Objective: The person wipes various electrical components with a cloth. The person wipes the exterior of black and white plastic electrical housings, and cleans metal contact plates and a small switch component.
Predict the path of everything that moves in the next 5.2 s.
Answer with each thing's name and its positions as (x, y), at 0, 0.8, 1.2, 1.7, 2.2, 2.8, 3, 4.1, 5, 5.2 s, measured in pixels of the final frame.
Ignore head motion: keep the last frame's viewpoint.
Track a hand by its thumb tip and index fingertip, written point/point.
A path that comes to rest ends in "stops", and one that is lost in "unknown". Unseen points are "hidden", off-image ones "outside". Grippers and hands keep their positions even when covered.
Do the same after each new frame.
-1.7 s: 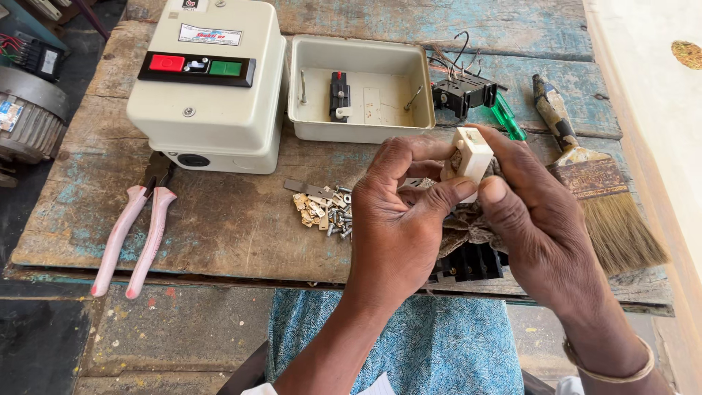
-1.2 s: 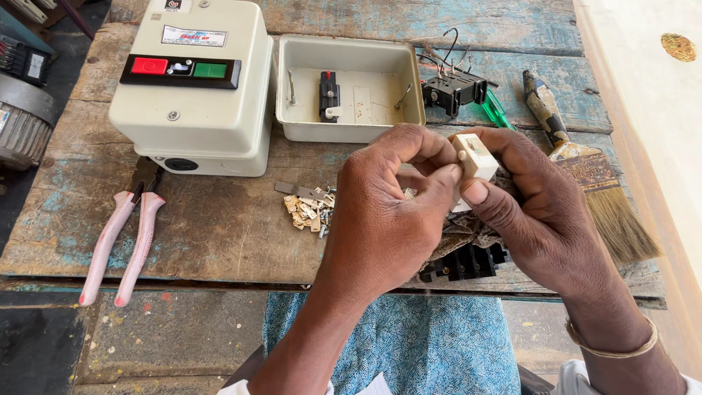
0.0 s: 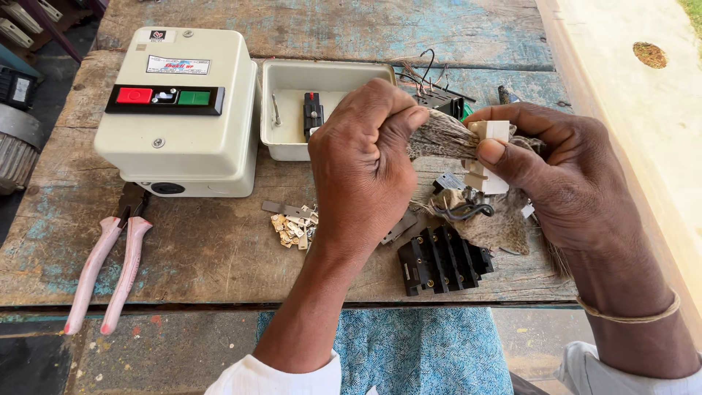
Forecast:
dirty patterned cloth rag: (450, 137) (448, 99) (388, 88) (405, 77) (436, 82) (422, 85) (426, 87) (433, 127) stops
white plastic coil with wires: (490, 156) (586, 125) (573, 148) (508, 151) (466, 158) (472, 155) stops
black ribbed contactor housing: (443, 261) (443, 261) (443, 261) (443, 261) (443, 261) (443, 261) (443, 261) (364, 228) (417, 253) (418, 256)
dark rectangular switch block: (450, 182) (450, 182) (450, 182) (450, 182) (450, 182) (450, 182) (450, 182) (450, 182) (455, 185) (481, 167)
E-shaped iron core: hidden (484, 230) (484, 230) (484, 230) (484, 230) (484, 230) (484, 230) (467, 229) stops
grey metal base plate: hidden (510, 198) (510, 198) (510, 198) (510, 198) (510, 198) (510, 198) (510, 198) (482, 198) (491, 196)
left hand: (421, 107)/(410, 127) (358, 82)/(373, 74) (353, 87)/(359, 52) (418, 111)/(417, 82) (417, 132)/(455, 112) (418, 154)/(458, 117) (431, 172)/(460, 139) (373, 261)/(367, 183) (417, 289)/(418, 202) (417, 291)/(415, 204)
right hand: (487, 151)/(474, 126) (572, 117)/(563, 110) (584, 126)/(564, 135) (520, 130)/(495, 141) (466, 150)/(465, 146) (494, 138)/(498, 136) (500, 181)/(507, 173) (492, 234)/(501, 229) (456, 206)/(482, 189) (495, 184)/(507, 182)

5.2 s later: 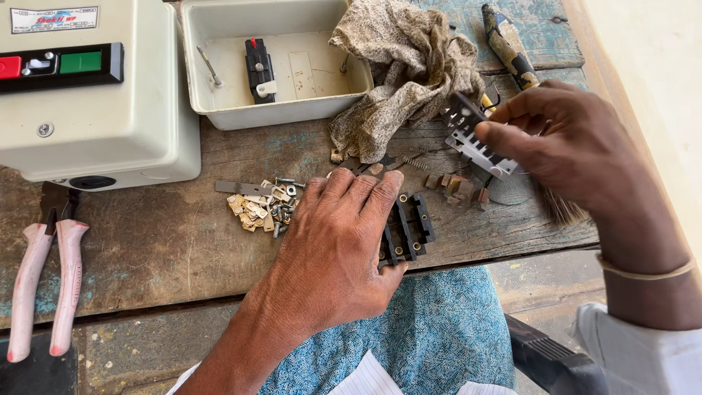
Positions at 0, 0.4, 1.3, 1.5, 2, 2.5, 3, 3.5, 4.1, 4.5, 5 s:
dirty patterned cloth rag: (404, 68) (404, 68) (404, 68) (404, 68) (404, 68) (441, 52) (394, 39) (425, 27) (422, 63) (386, 88) (403, 56)
black ribbed contactor housing: (401, 228) (410, 230) (444, 221) (434, 225) stops
dark rectangular switch block: (466, 116) (510, 122) (526, 194) (531, 206) stops
worn wide paintbrush: (524, 75) (524, 75) (524, 75) (524, 75) (524, 75) (524, 75) (609, 102) (556, 109) stops
square brass frame plate: (470, 184) (470, 184) (470, 184) (470, 184) (470, 184) (470, 184) (470, 184) (470, 184) (450, 179) (439, 176) (436, 129)
left hand: (404, 272)/(391, 172) (411, 270)/(407, 175) (448, 264)/(458, 165) (505, 286)/(518, 173) (571, 244)/(601, 183) (466, 153)/(476, 114) (413, 129)/(441, 51) (388, 23)/outside (375, 65)/(400, 32) (325, 93)/(332, 60) (382, 148)/(404, 88)
right hand: (484, 134)/(497, 130) (526, 131)/(534, 130) (522, 222)/(549, 196) (577, 207)/(595, 191) (679, 195)/(678, 186) (567, 184)/(613, 133) (575, 150)/(590, 101) (530, 185)/(554, 131) (480, 203)/(463, 178) (456, 193)/(455, 168) (448, 148)/(448, 124)

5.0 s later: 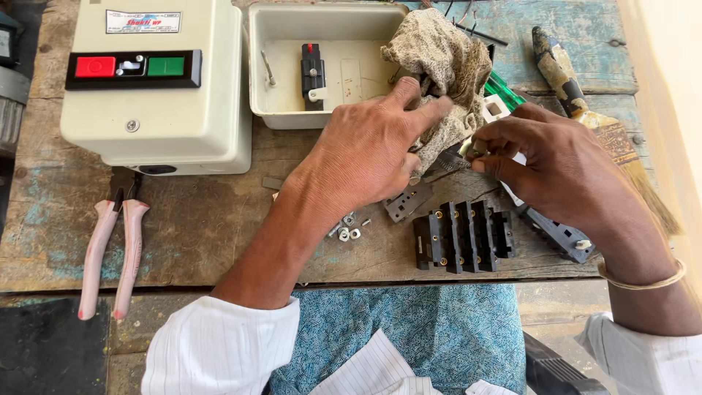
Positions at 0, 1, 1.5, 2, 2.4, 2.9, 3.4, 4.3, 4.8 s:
dirty patterned cloth rag: (444, 71) (392, 86) (379, 82) (413, 70) (403, 67) (404, 81) (375, 102) stops
E-shaped iron core: (472, 195) (471, 187) (472, 191) (484, 198) (484, 198) (484, 198) (495, 195) (467, 171) (396, 177)
square brass frame plate: (471, 147) (479, 190) (483, 196) hidden hidden hidden (481, 193) (467, 187) (459, 184)
left hand: (413, 159)/(442, 103) (298, 76)/(302, 70) (276, 81)/(272, 65) (384, 124)/(386, 65) (386, 124)/(398, 99) (421, 168)/(410, 135) (455, 173)/(463, 156) (458, 140)/(459, 133) (375, 137)/(391, 133)
right hand: (480, 165)/(482, 141) (492, 209)/(489, 190) (496, 206)/(492, 184) (440, 124)/(448, 108) (431, 121)/(449, 121) (487, 180)/(489, 166) (488, 209)/(495, 192) (493, 171)/(486, 134) (444, 150)/(455, 127)

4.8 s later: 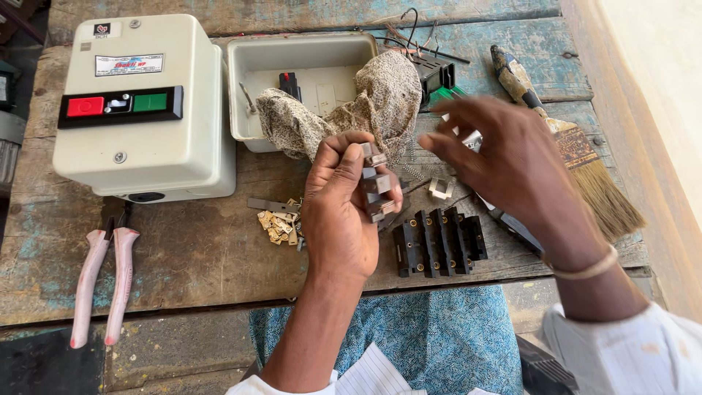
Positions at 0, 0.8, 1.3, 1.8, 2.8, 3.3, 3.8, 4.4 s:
dirty patterned cloth rag: (351, 112) (574, 158) (551, 264) (537, 157) (541, 80) outside outside outside
E-shaped iron core: (376, 182) (387, 206) (415, 190) (441, 175) (421, 187) hidden hidden (439, 212)
left hand: (353, 145)/(367, 141) (370, 176)/(384, 165) (520, 249)/(531, 242) (443, 134)/(457, 131) (466, 166)/(456, 117) (439, 143)/(440, 157) (444, 152)/(443, 148) (439, 201)/(458, 173)
right hand: (421, 154)/(432, 133) (587, 142)/(558, 89) (551, 269)/(563, 225) (592, 127)/(563, 100) (601, 22)/(557, 4) outside outside outside

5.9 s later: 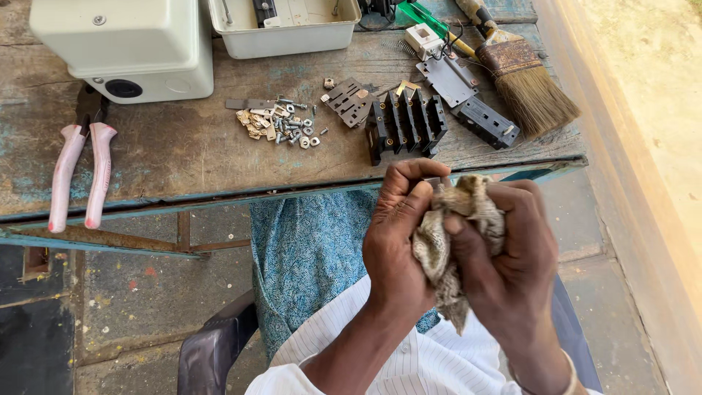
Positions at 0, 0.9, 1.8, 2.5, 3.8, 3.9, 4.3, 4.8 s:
dirty patterned cloth rag: (455, 236) (444, 237) (432, 222) (419, 231) (398, 210) (392, 231) (386, 229) (385, 189)
E-shaped iron core: (437, 187) (394, 212) hidden (400, 218) (383, 187) (379, 192) (373, 189) (363, 191)
left hand: (419, 186)/(436, 177) (374, 185)/(391, 180) (410, 184)/(428, 185) (400, 177)/(414, 182) (362, 165)/(385, 172) (357, 165)/(382, 171) (352, 165)/(376, 170) (345, 164)/(366, 171)
right hand: (471, 209)/(482, 197) (452, 206)/(467, 206) (439, 218)/(440, 194) (436, 233)/(433, 220) (396, 211)/(399, 199) (388, 223)/(392, 208) (377, 215)/(384, 194) (373, 191)/(383, 168)

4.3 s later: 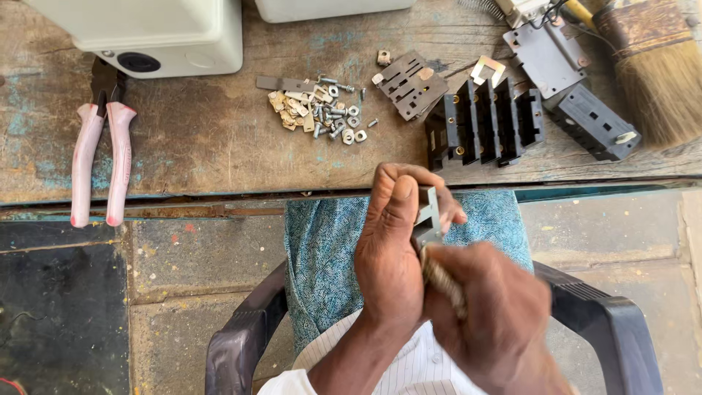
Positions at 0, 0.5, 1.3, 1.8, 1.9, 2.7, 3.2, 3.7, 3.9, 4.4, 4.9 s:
dirty patterned cloth rag: (442, 280) (443, 218) (483, 237) (437, 208) (445, 225) (443, 207) (431, 238) (423, 274) (462, 281) (415, 226) (401, 235)
E-shaped iron core: (428, 219) (413, 222) (389, 226) (402, 210) (414, 217) (409, 222) (406, 226) (393, 232) (392, 223) (382, 230) (373, 236)
left hand: (400, 185)/(432, 190) (390, 181)/(419, 191) (360, 172)/(391, 186) (366, 179)/(402, 176) (379, 179)/(412, 184) (407, 183)/(426, 194) (384, 188)/(404, 199) (368, 183)/(391, 199) (336, 166)/(390, 190) (391, 189)/(434, 183) (360, 180)/(428, 161)
right hand: (429, 253)/(443, 233) (426, 214)/(444, 191) (511, 200)/(514, 172) (442, 185)/(454, 145) (447, 203)/(460, 170) (449, 197)/(474, 171) (427, 229)/(454, 203) (421, 263)/(445, 243) (465, 261)/(484, 238) (417, 209)/(425, 186) (401, 226)/(408, 198)

